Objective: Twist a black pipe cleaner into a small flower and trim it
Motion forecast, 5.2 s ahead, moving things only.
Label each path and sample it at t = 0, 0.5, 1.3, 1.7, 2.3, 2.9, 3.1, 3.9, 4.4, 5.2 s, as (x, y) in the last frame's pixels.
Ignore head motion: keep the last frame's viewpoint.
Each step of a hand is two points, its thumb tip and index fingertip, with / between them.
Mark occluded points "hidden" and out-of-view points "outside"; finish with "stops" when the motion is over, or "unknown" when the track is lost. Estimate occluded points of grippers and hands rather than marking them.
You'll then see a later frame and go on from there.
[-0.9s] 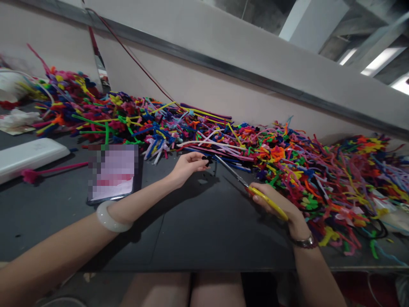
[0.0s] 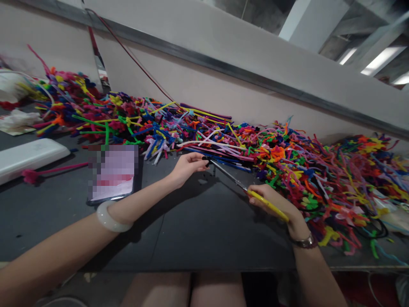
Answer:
yellow and red handled scissors: (249, 191) (250, 186) (251, 184) (251, 194) (250, 195) (250, 195) (251, 195) (249, 178) stops
left hand: (208, 162)/(205, 160) (208, 161)/(206, 159) (206, 157)/(205, 156) (207, 159)/(208, 158) (209, 162)/(211, 160) (210, 163)/(212, 162) (210, 163)/(212, 162) (208, 160)/(213, 161) (207, 167)/(215, 160) (212, 171)/(217, 162)
right hand: (246, 200)/(255, 202) (251, 196)/(254, 199) (261, 203)/(251, 197) (259, 209)/(254, 204) (253, 207)/(257, 205) (254, 206)/(259, 206) (253, 206)/(260, 206) (254, 187)/(249, 192) (257, 183)/(250, 190) (254, 183)/(250, 191)

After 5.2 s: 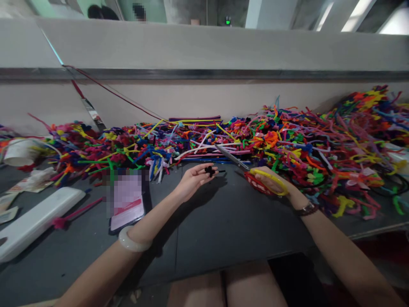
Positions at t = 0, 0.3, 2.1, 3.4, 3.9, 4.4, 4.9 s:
black pipe cleaner flower: (210, 171) (212, 172) (200, 164) stops
yellow and red handled scissors: (247, 169) (247, 170) (246, 183) stops
left hand: (210, 175)/(214, 164) (212, 175)/(215, 168) (204, 166)/(200, 164) stops
right hand: (253, 175)/(252, 183) (252, 176)/(251, 183) (255, 188)/(255, 195) (252, 194)/(257, 196) (250, 194)/(256, 195) unknown

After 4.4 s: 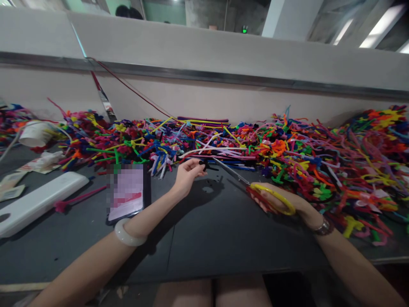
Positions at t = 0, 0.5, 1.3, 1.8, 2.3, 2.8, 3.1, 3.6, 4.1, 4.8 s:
yellow and red handled scissors: (248, 191) (248, 191) (248, 193) (247, 188) (240, 190) (238, 188) (240, 186) (242, 182) (248, 181) (254, 190)

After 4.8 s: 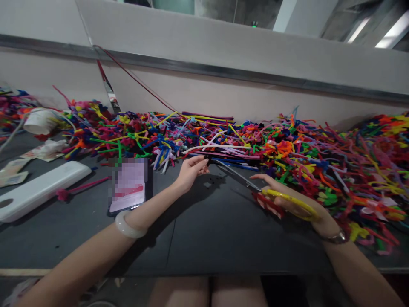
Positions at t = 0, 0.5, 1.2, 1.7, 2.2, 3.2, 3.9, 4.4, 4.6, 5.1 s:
right hand: (269, 200)/(253, 178) (261, 203)/(250, 185) (259, 203)/(252, 188) (257, 201)/(253, 189) unknown

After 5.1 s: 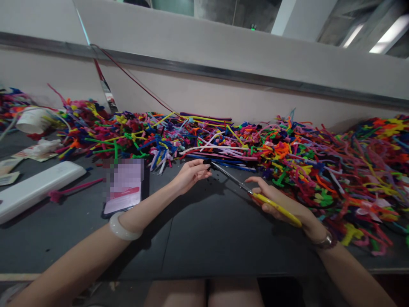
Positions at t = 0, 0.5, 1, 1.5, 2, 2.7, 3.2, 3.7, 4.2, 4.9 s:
yellow and red handled scissors: (252, 193) (252, 194) (250, 191) (251, 188) (251, 193) (254, 181) (256, 194) (255, 196) (254, 195) (256, 180)
right hand: (257, 206)/(246, 183) (256, 206)/(247, 186) (252, 205)/(249, 187) (263, 205)/(249, 178) (262, 207)/(247, 187) (264, 198)/(252, 177) (272, 213)/(249, 182) (268, 209)/(250, 189) (262, 210)/(252, 191) (260, 189)/(256, 180)

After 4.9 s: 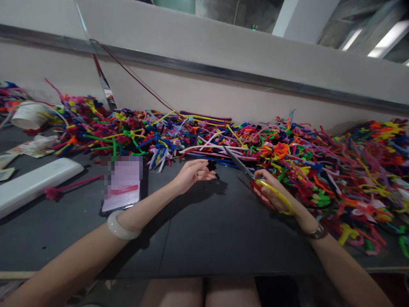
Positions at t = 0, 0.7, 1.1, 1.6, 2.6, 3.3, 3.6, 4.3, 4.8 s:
yellow and red handled scissors: (255, 180) (252, 180) (251, 180) (250, 181) (250, 182) (255, 177) (254, 176) (256, 189) (252, 191)
right hand: (259, 188)/(255, 180) (256, 188)/(251, 179) (255, 190)/(251, 180) (254, 192)/(249, 180) (254, 192)/(250, 180) (258, 180)/(255, 191) (259, 182)/(253, 189) (273, 199)/(259, 198) (260, 199)/(257, 205)

